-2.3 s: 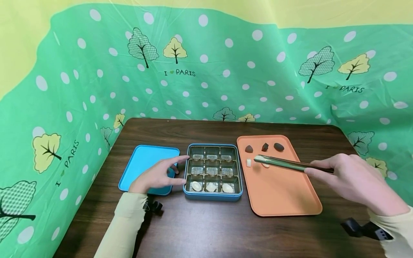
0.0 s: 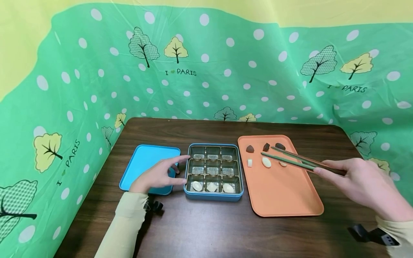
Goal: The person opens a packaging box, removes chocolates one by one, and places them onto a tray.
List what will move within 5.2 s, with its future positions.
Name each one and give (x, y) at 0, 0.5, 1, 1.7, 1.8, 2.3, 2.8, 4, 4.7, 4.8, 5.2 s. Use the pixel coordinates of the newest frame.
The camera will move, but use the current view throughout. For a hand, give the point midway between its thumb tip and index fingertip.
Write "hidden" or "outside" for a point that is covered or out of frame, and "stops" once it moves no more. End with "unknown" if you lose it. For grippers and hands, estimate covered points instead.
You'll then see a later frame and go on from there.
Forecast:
metal tongs: (302, 161) (271, 167) (244, 174) (226, 178) (224, 178) (221, 180) (215, 182) (216, 183) (218, 180) (219, 179) (223, 176)
oval white chocolate: (197, 186) (197, 186) (197, 186) (197, 186) (197, 186) (197, 186) (197, 186) (195, 185) (196, 182) (196, 181) (197, 176)
right hand: (325, 166) (290, 170) (263, 175) (242, 179) (241, 179) (237, 180) (235, 188) (232, 190) (231, 181) (231, 180) (238, 177)

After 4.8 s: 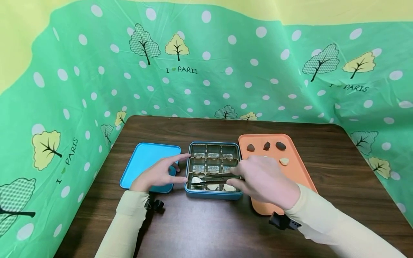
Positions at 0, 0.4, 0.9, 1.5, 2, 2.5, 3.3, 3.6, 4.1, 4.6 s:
metal tongs: (220, 178) (224, 175) (243, 169) (269, 164) (283, 167) (285, 175) (287, 177) (292, 170) (282, 166) (267, 172)
oval white chocolate: (197, 180) (198, 175) (213, 166) (235, 158) (249, 162) (254, 171) stops
right hand: (233, 180) (239, 176) (260, 172) (285, 169) (299, 171) (300, 180) (303, 182) (311, 173) (300, 170) (285, 175)

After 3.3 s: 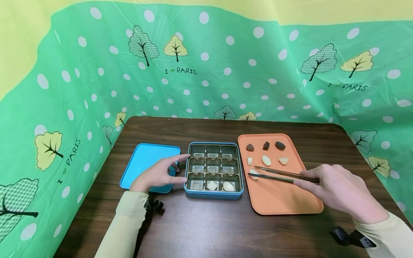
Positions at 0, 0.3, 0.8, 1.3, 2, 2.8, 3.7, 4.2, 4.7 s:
metal tongs: (285, 176) (290, 169) (280, 166) (265, 172) (246, 181) (238, 181) (234, 183) (238, 184) (240, 183)
right hand: (301, 181) (309, 173) (298, 169) (283, 175) (264, 182) (255, 186) (253, 190) (257, 190) (256, 187)

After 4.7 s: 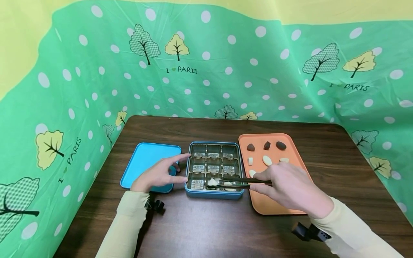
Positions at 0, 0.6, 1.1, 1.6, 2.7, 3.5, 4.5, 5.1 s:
metal tongs: (241, 183) (252, 180) (264, 177) (284, 174) (303, 179) (303, 180) (295, 177) (271, 181)
square white chocolate: (213, 182) (218, 178) (227, 172) (244, 167) (269, 173) stops
right hand: (257, 187) (267, 185) (282, 181) (302, 178) (323, 184) (323, 185) (316, 181) (289, 182)

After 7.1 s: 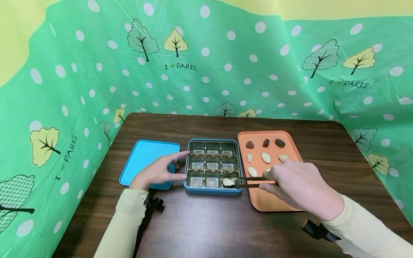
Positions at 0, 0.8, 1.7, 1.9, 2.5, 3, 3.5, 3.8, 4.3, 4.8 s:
metal tongs: (254, 182) (258, 181) (268, 180) (274, 179) (299, 174) (317, 176) (324, 180) (323, 180) (323, 180) (326, 170)
oval white chocolate: (228, 182) (229, 180) (232, 176) (236, 172) (259, 165) (278, 166) (287, 175) stops
right hand: (270, 190) (276, 187) (286, 185) (292, 183) (322, 178) (343, 180) (349, 185) (349, 185) (349, 184) (352, 177)

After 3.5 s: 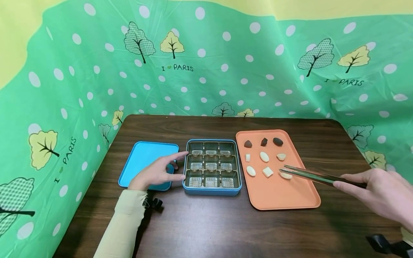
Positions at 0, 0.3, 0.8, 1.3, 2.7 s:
metal tongs: (321, 178) (320, 178) (320, 177) (323, 168) (329, 161)
right hand: (345, 182) (345, 182) (345, 181) (348, 174) (351, 174)

